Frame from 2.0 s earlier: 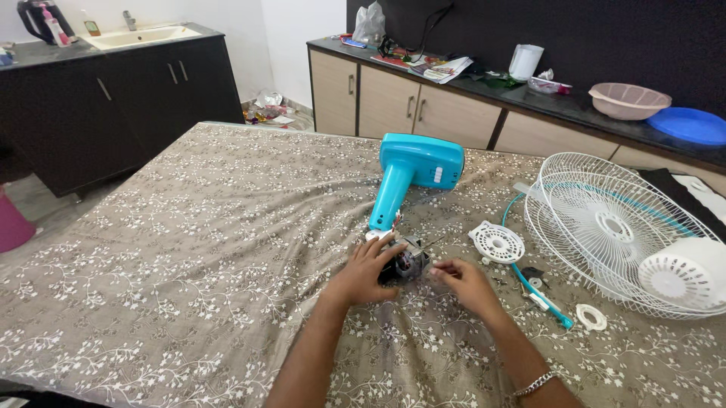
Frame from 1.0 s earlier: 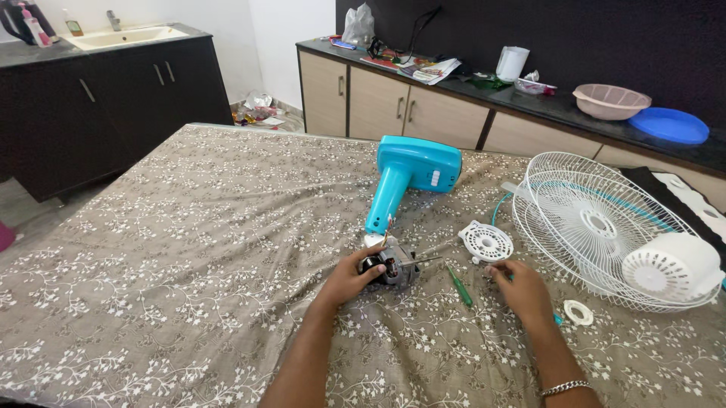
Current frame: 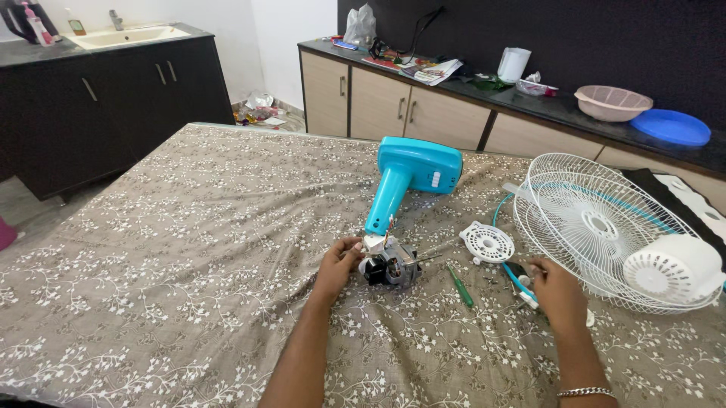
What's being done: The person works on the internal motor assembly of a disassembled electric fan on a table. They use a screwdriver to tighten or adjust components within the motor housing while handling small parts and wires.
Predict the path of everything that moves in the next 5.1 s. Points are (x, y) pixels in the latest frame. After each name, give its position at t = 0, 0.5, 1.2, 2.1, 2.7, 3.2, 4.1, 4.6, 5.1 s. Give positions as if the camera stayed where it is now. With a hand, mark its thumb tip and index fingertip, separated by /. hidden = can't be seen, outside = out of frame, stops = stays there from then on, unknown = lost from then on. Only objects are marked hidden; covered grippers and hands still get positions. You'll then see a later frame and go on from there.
white plastic gear shaft: (524, 280) (524, 280) hidden (533, 288) (428, 265) (441, 258) (434, 260) stops
left hand: (357, 247)/(361, 242) (358, 247)/(362, 241) (376, 240)/(369, 242) (466, 306)/(462, 298) (420, 257)/(431, 259) (415, 268)/(418, 259) (420, 269)/(419, 261) (424, 276)/(424, 267) (420, 271)/(422, 261)
right hand: (533, 271)/(531, 264) (522, 283)/(524, 274) (538, 261)/(529, 261) (542, 299)/(546, 298) (440, 256)/(434, 255) (451, 260)/(443, 245) (440, 265)/(441, 251) (436, 271)/(446, 251) (438, 277)/(441, 255)

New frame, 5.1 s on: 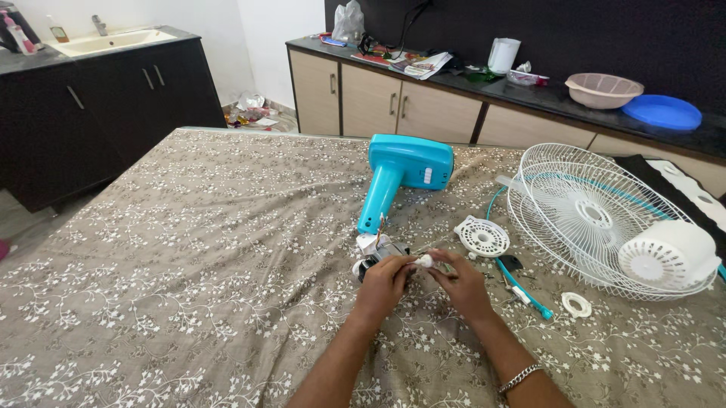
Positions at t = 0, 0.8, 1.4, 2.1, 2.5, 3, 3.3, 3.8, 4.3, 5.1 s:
white plastic gear shaft: (424, 262) (416, 261) (418, 261) (401, 266) (401, 272) (392, 271) (391, 273) (386, 272) stops
left hand: (411, 267)/(413, 257) (411, 271)/(410, 264) (410, 271)/(408, 253) (371, 279)/(363, 255) (384, 275)/(374, 251) (372, 273)/(372, 256) stops
right hand: (430, 272)/(432, 250) (417, 271)/(417, 253) (417, 271)/(418, 255) (404, 280)/(402, 253) (405, 277)/(404, 267) (399, 284)/(398, 270) (401, 287)/(398, 273) (393, 289)/(391, 273) (392, 289)/(391, 274) (393, 278)/(388, 270)

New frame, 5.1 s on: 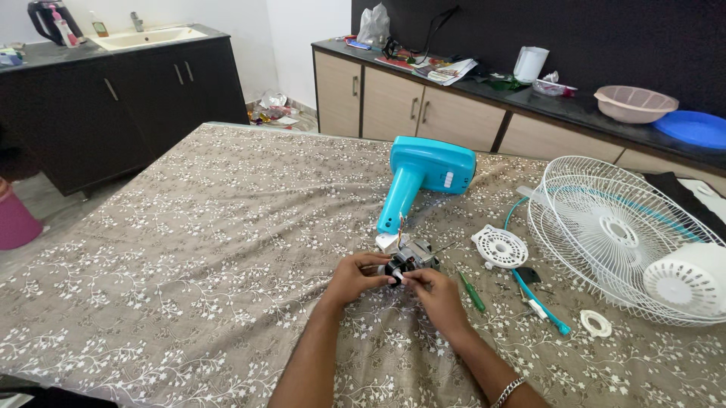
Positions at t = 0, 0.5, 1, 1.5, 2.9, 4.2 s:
small black gearbox cover: (528, 275) (528, 275) (528, 275) (524, 274) (397, 269) (397, 267)
right hand: (409, 283)/(404, 275) (396, 280)/(412, 278) (441, 259)/(448, 261) (521, 280)/(529, 263) (416, 273)/(405, 261) (416, 276)/(415, 265)

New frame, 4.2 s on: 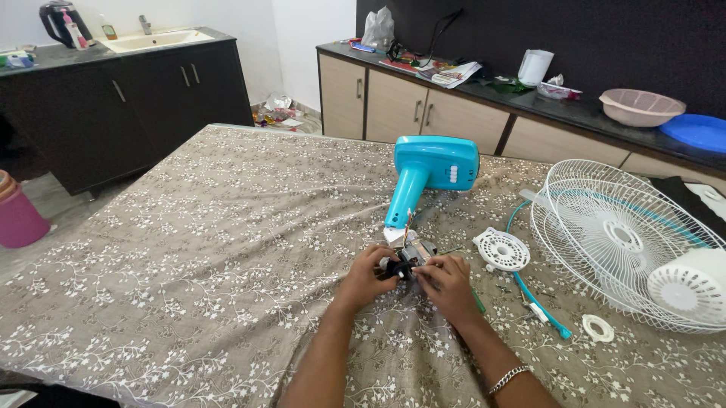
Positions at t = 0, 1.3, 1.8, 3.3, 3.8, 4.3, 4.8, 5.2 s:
right hand: (419, 278)/(417, 268) (525, 294)/(526, 289) (522, 302)/(520, 298) (515, 296)/(503, 285) (512, 293)/(506, 286) (497, 302)/(503, 301) (502, 290)/(502, 281) (418, 302)/(414, 297)

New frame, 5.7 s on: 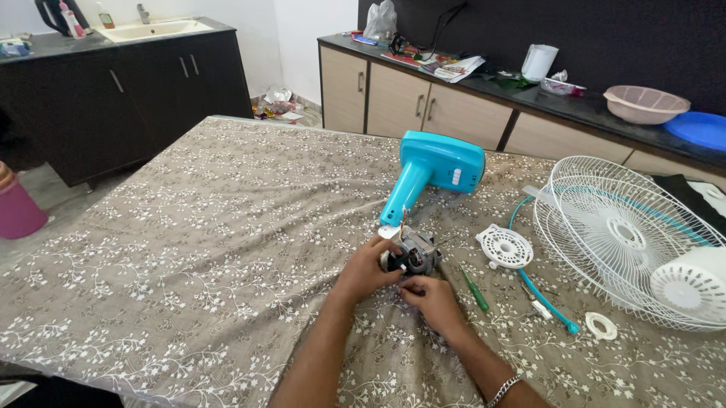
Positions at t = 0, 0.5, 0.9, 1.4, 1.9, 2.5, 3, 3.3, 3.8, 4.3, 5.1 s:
green screwdriver: (475, 292) (475, 292) (475, 292) (475, 292) (475, 292) (475, 292) (475, 292) (475, 292) (481, 276) (435, 298) (427, 302)
right hand: (402, 293)/(401, 285) (405, 288)/(404, 282) (405, 287)/(408, 280) (409, 285)/(412, 283) (406, 284)/(410, 280) (400, 285)/(404, 275) (400, 283)/(405, 275) (454, 269)/(462, 268) (464, 273)/(467, 267) (426, 302)/(434, 294) (414, 303)/(426, 301)

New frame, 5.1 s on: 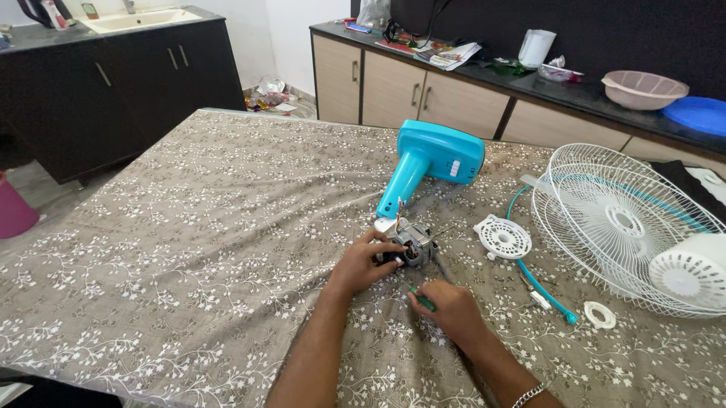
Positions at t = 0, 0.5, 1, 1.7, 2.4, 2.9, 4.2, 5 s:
green screwdriver: (422, 298) (419, 292) (425, 292) (413, 286) (414, 291) (414, 289) (408, 282) (403, 280)
left hand: (399, 267)/(402, 248) (401, 267)/(405, 248) (401, 269)/(405, 248) (390, 282)/(405, 249) (388, 280)/(404, 248) (393, 278)/(407, 251) stops
right hand: (411, 297)/(423, 294) (416, 293)/(431, 292) (420, 291)/(430, 293) (415, 289)/(424, 292) (411, 295)/(421, 292) (411, 290)/(423, 291) (406, 276)/(406, 288) (403, 278)/(398, 283)

